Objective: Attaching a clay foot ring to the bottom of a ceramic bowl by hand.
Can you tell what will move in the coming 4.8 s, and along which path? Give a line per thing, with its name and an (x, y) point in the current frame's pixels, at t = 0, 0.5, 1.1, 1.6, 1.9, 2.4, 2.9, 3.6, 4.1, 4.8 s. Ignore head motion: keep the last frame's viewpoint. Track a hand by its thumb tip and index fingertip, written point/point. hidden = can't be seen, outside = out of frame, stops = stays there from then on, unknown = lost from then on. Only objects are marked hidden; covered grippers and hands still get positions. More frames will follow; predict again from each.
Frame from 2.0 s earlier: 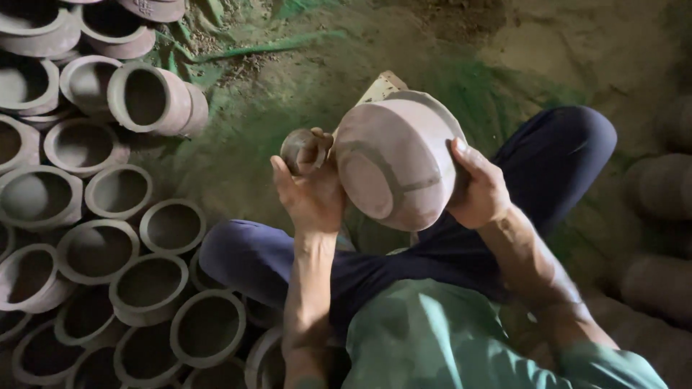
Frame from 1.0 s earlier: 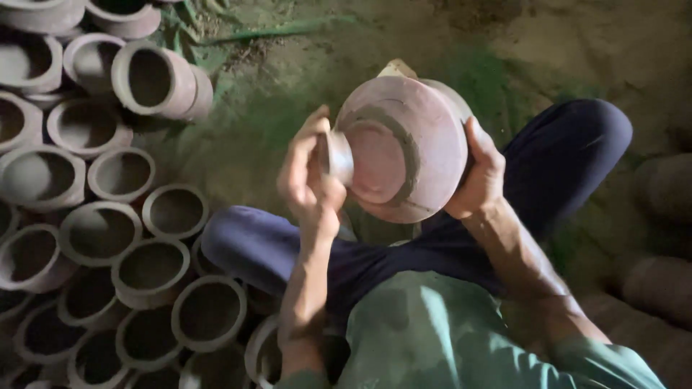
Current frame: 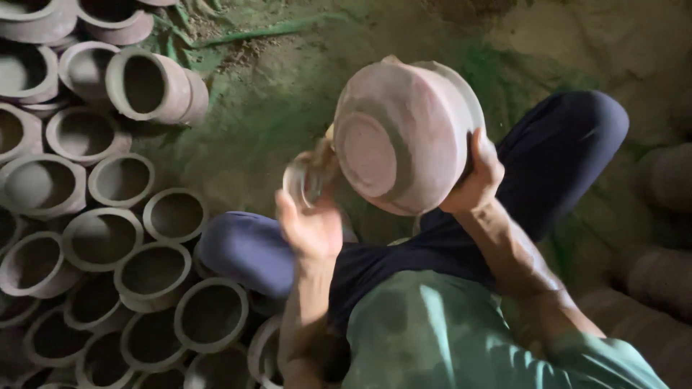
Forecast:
pinkish clay bowl: (405, 137) (399, 144) (398, 140) (399, 147) (395, 136) (397, 132) (396, 133) (398, 125) (401, 121) (395, 172)
small metal ring tool: (304, 180) (323, 158) (389, 204) (318, 104) (371, 190) (354, 203) (327, 208) (336, 211) (324, 216) (305, 137)
left hand: (280, 202)/(302, 163) (310, 172)/(311, 124) (422, 220)/(380, 179) (324, 115)/(321, 92) (402, 215)/(361, 160) (382, 207)/(342, 173) (352, 217)/(319, 180) (363, 221)/(322, 184) (347, 229)/(310, 187) (272, 147)/(306, 113)
right hand: (485, 132)/(432, 101) (474, 116)/(426, 104) (469, 125)/(424, 110) (468, 128)/(423, 117) (461, 105)/(416, 98) (464, 101)/(419, 95) (466, 99)/(422, 94) (469, 91)/(424, 89) (472, 87)/(429, 85) (458, 142)/(418, 131)

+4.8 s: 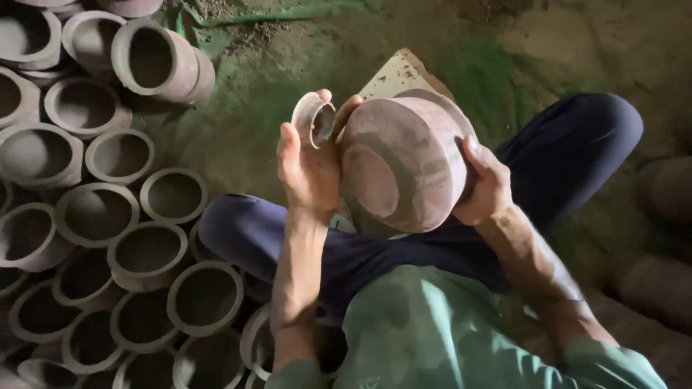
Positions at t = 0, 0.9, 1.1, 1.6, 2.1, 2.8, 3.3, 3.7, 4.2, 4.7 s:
pinkish clay bowl: (405, 162) (405, 141) (406, 144) (405, 138) (405, 135) (412, 144) (391, 150) (384, 145) (369, 145) (391, 142)
small metal ring tool: (315, 121) (378, 178) (328, 107) (409, 186) (404, 176) (304, 146) (306, 167) (311, 153) (290, 153) (312, 148)
left hand: (280, 129)/(316, 96) (408, 198)/(370, 137) (343, 117)/(329, 85) (438, 206)/(402, 151) (438, 200)/(403, 139) (268, 148)/(324, 131) (251, 176)/(322, 150) (262, 160)/(321, 128) (238, 161)/(299, 129) (265, 150)/(323, 123)
right hand: (472, 134)/(429, 121) (469, 147)/(428, 123) (471, 149)/(429, 123) (470, 137)/(431, 116) (465, 139)/(427, 129) (473, 117)/(428, 104) (474, 110)/(427, 80) (448, 178)/(425, 97) (410, 230)/(395, 207) (421, 220)/(392, 156)

